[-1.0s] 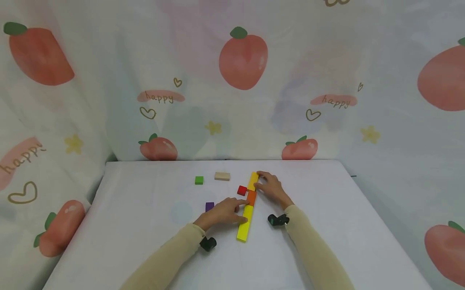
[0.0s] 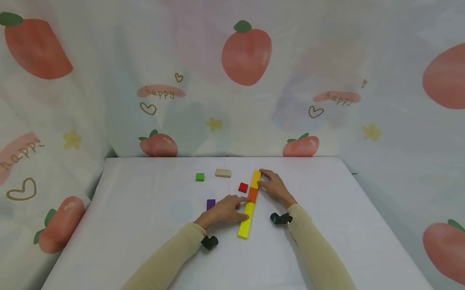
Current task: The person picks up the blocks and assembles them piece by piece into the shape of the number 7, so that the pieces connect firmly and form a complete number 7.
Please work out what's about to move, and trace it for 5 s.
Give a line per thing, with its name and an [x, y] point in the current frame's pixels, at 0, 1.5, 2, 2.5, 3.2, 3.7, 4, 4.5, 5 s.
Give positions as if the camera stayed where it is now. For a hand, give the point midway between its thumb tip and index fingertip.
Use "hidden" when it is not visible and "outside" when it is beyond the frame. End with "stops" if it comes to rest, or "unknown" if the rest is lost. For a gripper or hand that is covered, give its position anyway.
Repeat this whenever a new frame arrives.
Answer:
right hand: [267, 176] [267, 175] [261, 181] [255, 187] stops

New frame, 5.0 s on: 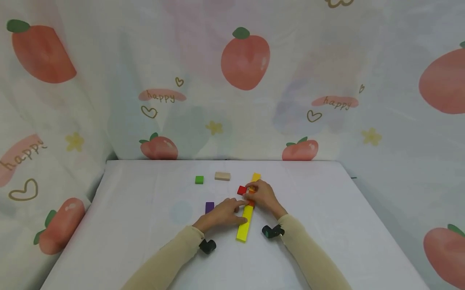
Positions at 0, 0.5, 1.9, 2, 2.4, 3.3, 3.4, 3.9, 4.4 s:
small red cube: [242, 190] [242, 191] [246, 183] [246, 182] [250, 180] stops
right hand: [254, 191] [253, 191] [256, 182] [257, 182] [260, 180] stops

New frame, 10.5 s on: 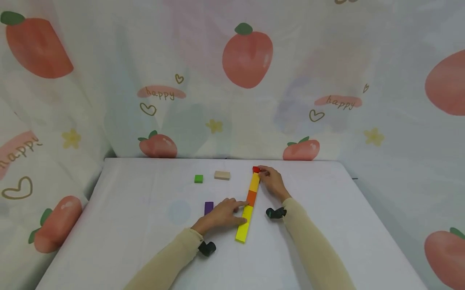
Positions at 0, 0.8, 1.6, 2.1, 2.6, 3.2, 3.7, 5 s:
left hand: [256, 212] [256, 213] [255, 211] [248, 208] [240, 198] [230, 183] [226, 177] [223, 175]

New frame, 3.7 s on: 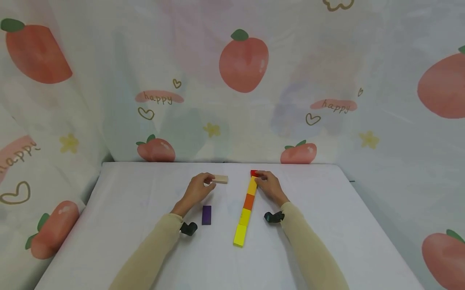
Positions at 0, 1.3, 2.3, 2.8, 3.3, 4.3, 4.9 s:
plain wooden block: [220, 179] [220, 179] [219, 180] [218, 179] [219, 178] [223, 175] [231, 177]
left hand: [224, 180] [221, 178] [222, 179] [221, 179] [221, 179] [226, 175] [232, 176]

